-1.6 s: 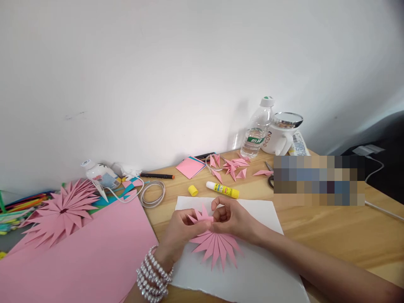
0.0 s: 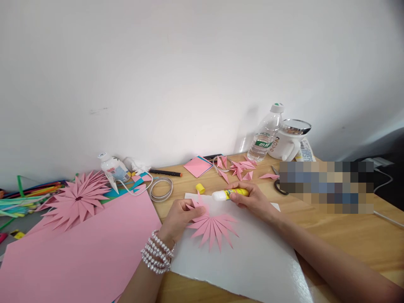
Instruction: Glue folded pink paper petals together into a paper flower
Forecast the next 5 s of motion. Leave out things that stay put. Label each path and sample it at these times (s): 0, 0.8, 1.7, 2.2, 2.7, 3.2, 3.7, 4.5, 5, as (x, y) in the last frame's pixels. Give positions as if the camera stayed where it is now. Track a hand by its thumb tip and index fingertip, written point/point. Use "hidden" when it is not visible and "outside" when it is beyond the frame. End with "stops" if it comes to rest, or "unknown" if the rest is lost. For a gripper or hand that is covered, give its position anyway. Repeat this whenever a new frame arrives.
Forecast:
partly assembled pink paper flower: (211, 225) (214, 229) (214, 228) (213, 223) (215, 224) (214, 220) (214, 220) (211, 210) (206, 203)
yellow glue tube with white tip: (230, 194) (228, 201) (230, 200) (232, 197) (231, 193) (231, 193) (225, 199) (231, 178) (236, 193)
left hand: (221, 208)/(218, 213) (225, 210)/(214, 218) (225, 209)/(212, 217) (222, 207)/(218, 214) (224, 208)/(218, 215) (222, 204)/(214, 213) (220, 203)/(218, 208) (215, 198)/(214, 202) (210, 215)/(220, 206)
right hand: (242, 193)/(239, 192) (237, 202)/(239, 200) (239, 201)/(241, 199) (241, 198)/(244, 196) (241, 193)/(243, 193) (242, 191)/(242, 192) (240, 199)/(238, 196) (249, 182)/(245, 180) (253, 189)/(245, 189)

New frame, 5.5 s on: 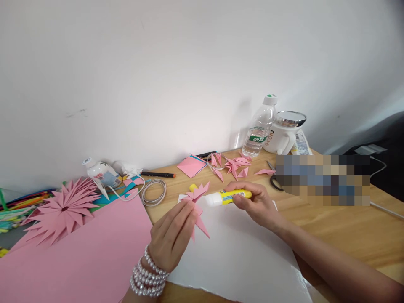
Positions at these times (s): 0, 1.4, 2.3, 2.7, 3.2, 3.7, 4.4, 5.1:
yellow glue tube with white tip: (228, 197) (226, 198) (226, 201) (227, 203) (232, 207) (237, 206) (233, 209) (230, 203)
left hand: (202, 222)/(211, 213) (209, 228)/(219, 217) (209, 229)/(219, 217) (207, 227)/(217, 216) (205, 224)/(215, 214) (205, 220)/(213, 210) (207, 226)/(215, 215) (208, 224)/(218, 214)
right hand: (244, 196)/(238, 194) (243, 202)/(239, 199) (245, 206)/(242, 206) (246, 207)/(243, 212) (248, 212)/(246, 217) (252, 212)/(249, 213) (247, 214)/(244, 210) (245, 209)/(243, 206)

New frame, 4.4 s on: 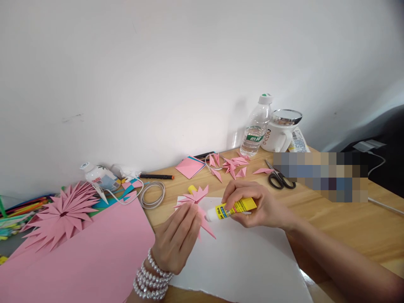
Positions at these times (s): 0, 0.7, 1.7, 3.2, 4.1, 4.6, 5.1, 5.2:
partly assembled pink paper flower: (198, 210) (199, 211) (194, 209) (210, 233) (213, 234) stops
yellow glue tube with white tip: (230, 210) (227, 205) (229, 215) (219, 192) stops
folded pink paper petal: (217, 175) (217, 175) (217, 175) (228, 174) (227, 188) (224, 185) (222, 190) (223, 189)
left hand: (205, 228)/(214, 216) (206, 226)/(216, 215) (198, 219)/(209, 209) (216, 213)/(212, 222) (220, 214)/(215, 223) stops
right hand: (245, 214)/(242, 211) (243, 210)/(240, 206) (245, 222)/(240, 220) (242, 176)/(241, 175) (241, 185)/(243, 188) (241, 186)/(241, 184) (240, 190)/(238, 187) (240, 189)/(240, 187)

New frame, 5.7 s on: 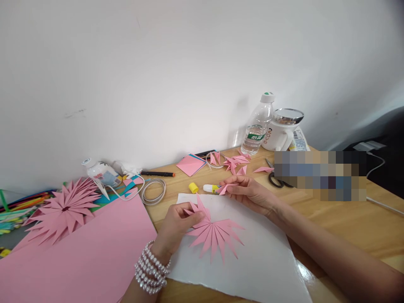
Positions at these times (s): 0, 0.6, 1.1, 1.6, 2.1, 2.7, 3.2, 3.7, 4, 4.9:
folded pink paper petal: (223, 189) (221, 194) (215, 204) (212, 208) stops
right hand: (241, 189)/(239, 183) (234, 197)/(231, 186) (229, 204)/(221, 187) (230, 220)/(217, 190) (230, 217)/(217, 189) (228, 218)/(215, 190) (228, 217)/(218, 194) (228, 213)/(226, 204) (226, 211)/(230, 215) (226, 213)/(230, 220)

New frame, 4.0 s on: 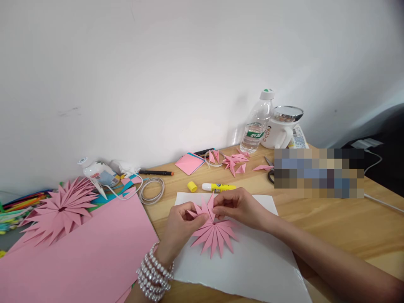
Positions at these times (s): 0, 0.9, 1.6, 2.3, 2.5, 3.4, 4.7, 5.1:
yellow glue tube with white tip: (219, 188) (219, 188) (219, 188) (219, 188) (219, 188) (219, 188) (222, 202) (222, 204)
left hand: (223, 214)/(214, 221) (223, 213)/(215, 221) (222, 212)/(216, 215) (228, 215)/(211, 224) (226, 213)/(212, 224) (219, 210)/(210, 221) (217, 207)/(207, 221) (216, 207)/(207, 220)
right hand: (225, 210)/(229, 214) (225, 213)/(228, 219) (222, 214)/(225, 216) (225, 222)/(233, 218) (224, 220)/(232, 216) (233, 185)/(236, 187) (237, 206)/(234, 199) (238, 209)/(236, 203)

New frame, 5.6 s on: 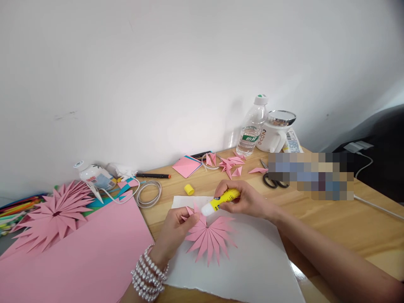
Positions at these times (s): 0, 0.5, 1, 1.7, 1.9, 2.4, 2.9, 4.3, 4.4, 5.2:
partly assembled pink paper flower: (208, 234) (206, 230) (206, 227) (205, 229) (205, 229) (205, 229) (206, 233) (206, 232) (204, 231) (202, 227)
left hand: (214, 213)/(206, 227) (212, 209)/(207, 223) (212, 208)/(206, 218) stops
right hand: (234, 206)/(232, 200) (234, 200)/(234, 195) (229, 197)/(234, 199) (231, 191)/(237, 199) (231, 190)/(237, 195) (232, 201)/(235, 194) (234, 203)/(235, 194) (236, 207)/(238, 200) (235, 207)/(237, 200) (235, 213)/(235, 209)

